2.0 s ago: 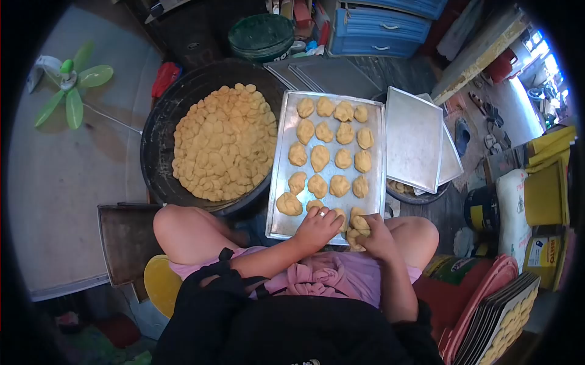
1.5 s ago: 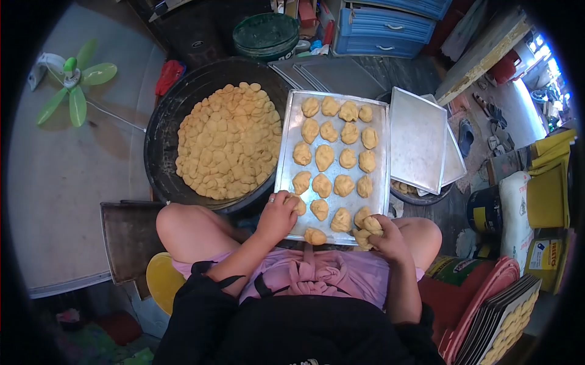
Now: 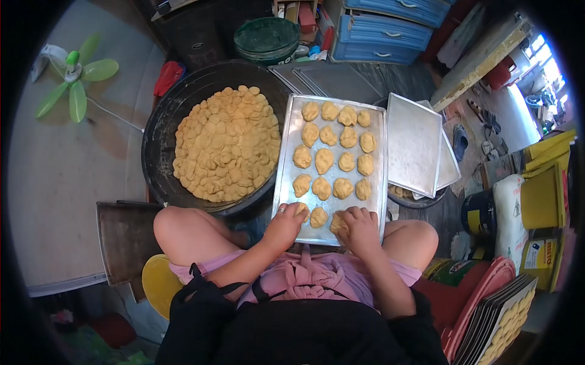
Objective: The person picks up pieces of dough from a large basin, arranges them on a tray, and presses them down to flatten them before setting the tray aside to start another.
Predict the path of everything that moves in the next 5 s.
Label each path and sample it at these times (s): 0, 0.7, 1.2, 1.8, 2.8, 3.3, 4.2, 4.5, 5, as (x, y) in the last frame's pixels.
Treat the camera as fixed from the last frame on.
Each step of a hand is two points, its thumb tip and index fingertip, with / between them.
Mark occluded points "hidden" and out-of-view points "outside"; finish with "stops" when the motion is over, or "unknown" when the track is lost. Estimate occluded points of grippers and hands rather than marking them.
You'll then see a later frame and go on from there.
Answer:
left hand: (299, 224)/(306, 212) (326, 228)/(335, 216) (337, 233)/(346, 219) (325, 204)/(327, 193) (303, 157)/(305, 150) (316, 143)/(317, 126) (332, 115)/(319, 105) (334, 119)/(317, 102) (345, 128)/(341, 108)
right hand: (339, 229)/(340, 215) (359, 222)/(362, 211) (357, 226)/(355, 212) (340, 199)/(340, 182) (344, 165)/(343, 154) (317, 152)/(322, 132) (325, 123)/(326, 108) (338, 122)/(349, 109) (357, 123)/(368, 109)

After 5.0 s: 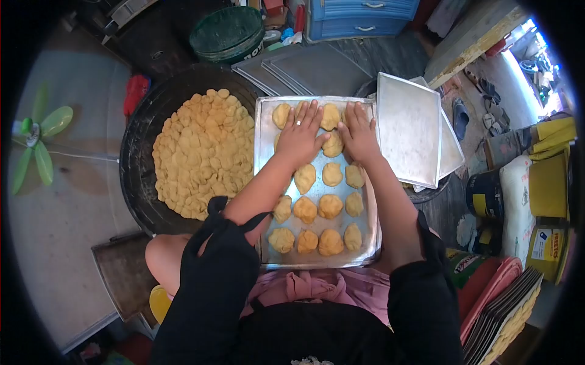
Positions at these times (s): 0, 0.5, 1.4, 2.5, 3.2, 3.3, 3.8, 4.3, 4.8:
left hand: (327, 134)/(319, 108) (322, 188)/(313, 157) (312, 247)/(305, 216) (325, 194)/(310, 160) (302, 182)/(282, 156) (297, 176)/(278, 152) (232, 229)/(222, 175) (310, 169)/(295, 140) (281, 114)/(268, 102)

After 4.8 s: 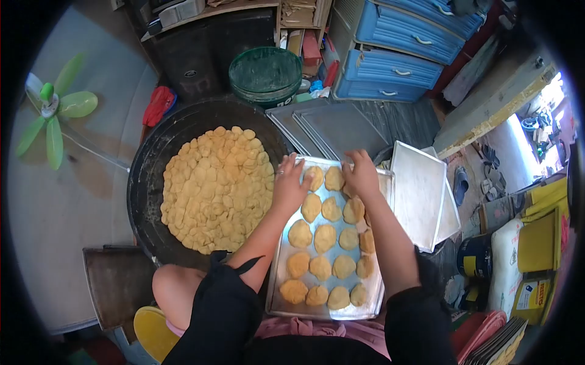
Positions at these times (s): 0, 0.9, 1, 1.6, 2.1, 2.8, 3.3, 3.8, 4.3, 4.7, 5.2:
metal baking tray: (341, 130) (341, 130) (341, 130) (341, 130) (338, 127) (347, 129) (343, 127) (344, 129) (344, 129) (351, 121) (344, 149)
left hand: (315, 176)/(303, 161) (317, 158)/(312, 144) (317, 158)/(312, 144) (317, 159)/(313, 145) (316, 156)/(311, 144) (316, 154)/(308, 150) (316, 154)/(309, 150) (316, 155)/(310, 150) (315, 154)/(309, 149) (315, 148)/(309, 143) (305, 122)/(317, 116)
right hand: (345, 163)/(348, 153) (319, 138)/(326, 123) (319, 138)/(326, 124) (318, 139)/(317, 127) (312, 142)/(312, 131) (317, 139)/(323, 131) (317, 142)/(320, 140) (312, 148)/(322, 131) (310, 145)/(315, 132) (337, 97)/(338, 95) (377, 215)/(359, 194)

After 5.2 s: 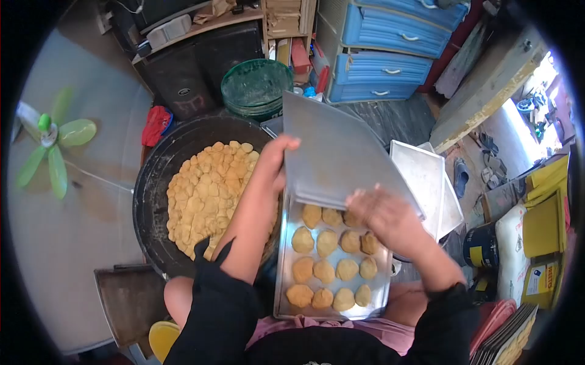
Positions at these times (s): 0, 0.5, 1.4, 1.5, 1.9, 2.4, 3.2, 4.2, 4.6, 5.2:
metal baking tray: (338, 157) (338, 229) (335, 247) (336, 244) (336, 244) (340, 241) (334, 211) stops
clump of dough pieces: hidden hidden hidden hidden hidden hidden (231, 236) (233, 243) (236, 246) (245, 245)
left hand: (296, 137)/(308, 129) (285, 259)/(284, 249) (293, 253)/(276, 229) (319, 253)/(302, 224) (324, 253)/(309, 228) (253, 234)/(259, 234) (211, 209)/(203, 200) (220, 225)/(221, 230) (221, 220)/(217, 224) (232, 242)/(225, 248)
right hand: (372, 219)/(352, 201) (395, 255)/(407, 236) (453, 246)/(491, 220) (458, 254)/(505, 228) (355, 230)/(370, 209) (399, 211)/(409, 201) (214, 205)/(210, 198) (235, 231)/(238, 230) (236, 248)/(244, 245) (244, 221)/(257, 221)

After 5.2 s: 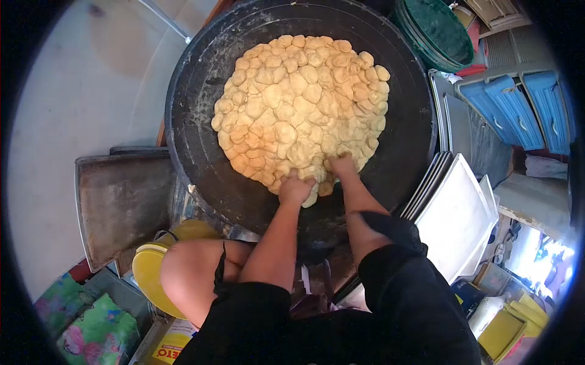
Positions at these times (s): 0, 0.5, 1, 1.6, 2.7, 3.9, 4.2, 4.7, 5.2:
clump of dough pieces: (314, 181) (304, 180) (302, 188) (315, 184) (296, 189) (302, 185) (301, 188) stops
left hand: (305, 172)/(285, 170) (303, 155)/(291, 157) (283, 154)/(265, 164) (300, 161)/(292, 164) (283, 160)/(285, 165) (283, 152)/(274, 163) (292, 153)/(286, 163) (301, 156)/(299, 167) (313, 164)/(292, 166)
right hand: (327, 151)/(337, 156) (308, 162)/(316, 166) (307, 161)/(313, 167) (321, 163)/(323, 169) (294, 168)/(307, 173) (311, 161)/(306, 174) (304, 165)/(303, 174) (316, 160)/(309, 170) (307, 168)/(318, 166)

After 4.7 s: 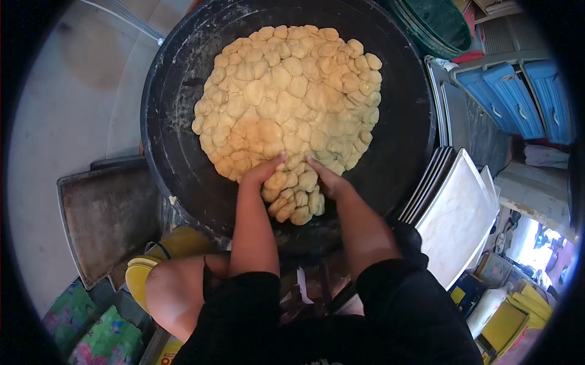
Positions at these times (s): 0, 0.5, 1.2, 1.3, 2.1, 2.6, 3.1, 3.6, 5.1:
clump of dough pieces: (293, 192) (295, 191) (333, 170) (363, 175) (433, 286) stops
dough piece: hidden hidden hidden hidden (435, 233) (466, 190) (463, 193) (468, 189) (469, 197)
dough piece: hidden hidden hidden hidden (454, 246) (472, 204) (480, 217) (480, 210) (481, 215)
dough piece: hidden hidden hidden hidden hidden hidden (458, 261) (467, 254) (490, 239)
left hand: (288, 156)/(288, 167) (301, 165)/(280, 166) (344, 144)/(311, 126) (377, 145)/(335, 114) (434, 236)/(427, 222) (458, 200)/(465, 186) (465, 197)/(462, 187) (466, 214)/(477, 201) (457, 220)/(461, 206)
right hand: (305, 159)/(299, 169) (296, 168)/(309, 164) (334, 155)/(342, 139) (367, 158)/(369, 130) (469, 259)/(479, 244) (464, 209)/(472, 202) (481, 230)/(489, 221) (467, 253)/(470, 240) (458, 240)/(470, 227)

